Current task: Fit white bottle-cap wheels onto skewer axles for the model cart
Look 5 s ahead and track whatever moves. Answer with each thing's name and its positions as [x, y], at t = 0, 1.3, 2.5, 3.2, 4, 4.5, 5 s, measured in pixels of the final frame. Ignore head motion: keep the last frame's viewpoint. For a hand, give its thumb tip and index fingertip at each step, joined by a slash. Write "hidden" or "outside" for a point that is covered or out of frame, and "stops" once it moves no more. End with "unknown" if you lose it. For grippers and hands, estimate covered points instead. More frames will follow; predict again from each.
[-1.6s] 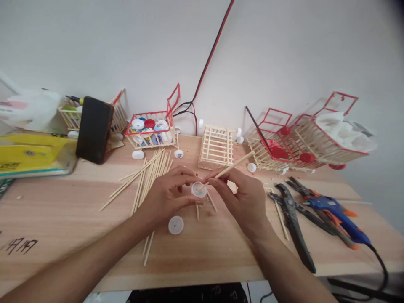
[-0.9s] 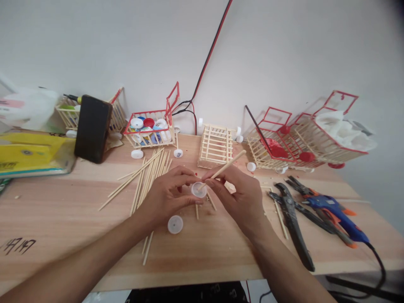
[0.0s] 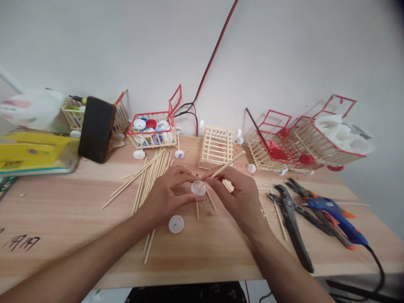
wooden skewer: [222, 169] [222, 165] [218, 164] [211, 168] [209, 169] stops
left hand: [202, 197]/[203, 182] [199, 191]/[199, 176] [197, 190]/[197, 177] [197, 191]/[197, 180] [199, 193]/[199, 183] stops
right hand: [209, 178]/[205, 181] [205, 176]/[202, 178] [203, 174]/[197, 175] [200, 178]/[198, 184] stops

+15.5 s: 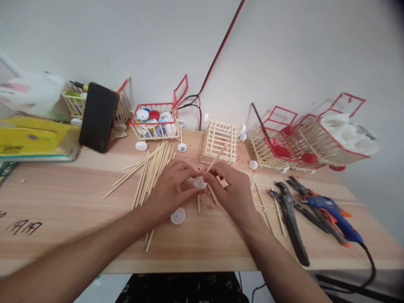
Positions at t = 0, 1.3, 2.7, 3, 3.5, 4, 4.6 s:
right hand: [205, 174]/[205, 180] [207, 173]/[205, 179] [205, 173]/[203, 178] [205, 173]/[203, 178] [205, 173]/[202, 177] [205, 173]/[201, 175] [203, 174]/[199, 173]

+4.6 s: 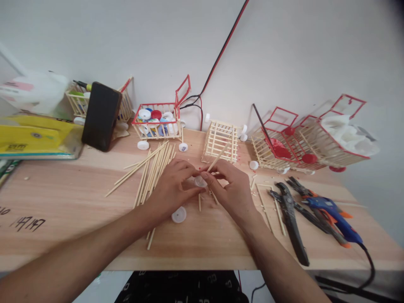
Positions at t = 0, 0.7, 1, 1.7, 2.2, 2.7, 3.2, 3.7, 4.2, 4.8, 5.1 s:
right hand: [205, 173]/[200, 173] [206, 173]/[201, 171] [206, 172]/[202, 173] [206, 173]/[203, 176] [206, 173]/[204, 177] [206, 172]/[202, 174] [205, 173]/[202, 174] [206, 173]/[202, 173] [207, 171]/[205, 176] stops

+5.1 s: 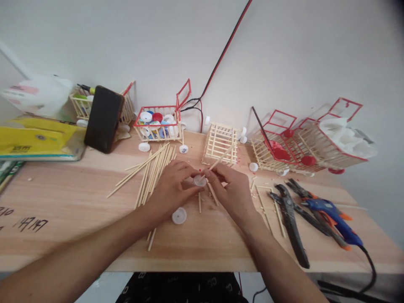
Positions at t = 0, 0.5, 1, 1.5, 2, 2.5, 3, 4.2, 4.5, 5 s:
translucent white bottle cap: [200, 181] [200, 180] [207, 176] [210, 172] [207, 172] [206, 173] [205, 173] [208, 176] [207, 175] [205, 173]
wooden skewer: [216, 163] [217, 160] [220, 156] [226, 151] [223, 154] [221, 155] stops
left hand: [205, 187]/[202, 178] [204, 186]/[204, 175] [210, 181]/[211, 172] [213, 177]/[214, 167] [209, 177]/[211, 167] [209, 178]/[210, 169] [207, 178]/[209, 169] [208, 180]/[219, 163] [209, 179]/[212, 156] [207, 177]/[211, 169]
right hand: [208, 172]/[206, 179] [207, 170]/[206, 179] [215, 164]/[214, 176] [220, 163]/[219, 175] [214, 165]/[216, 174] [212, 165]/[216, 177] [210, 166]/[215, 179] [211, 167]/[208, 173] [210, 167]/[210, 177] [210, 167]/[213, 178]

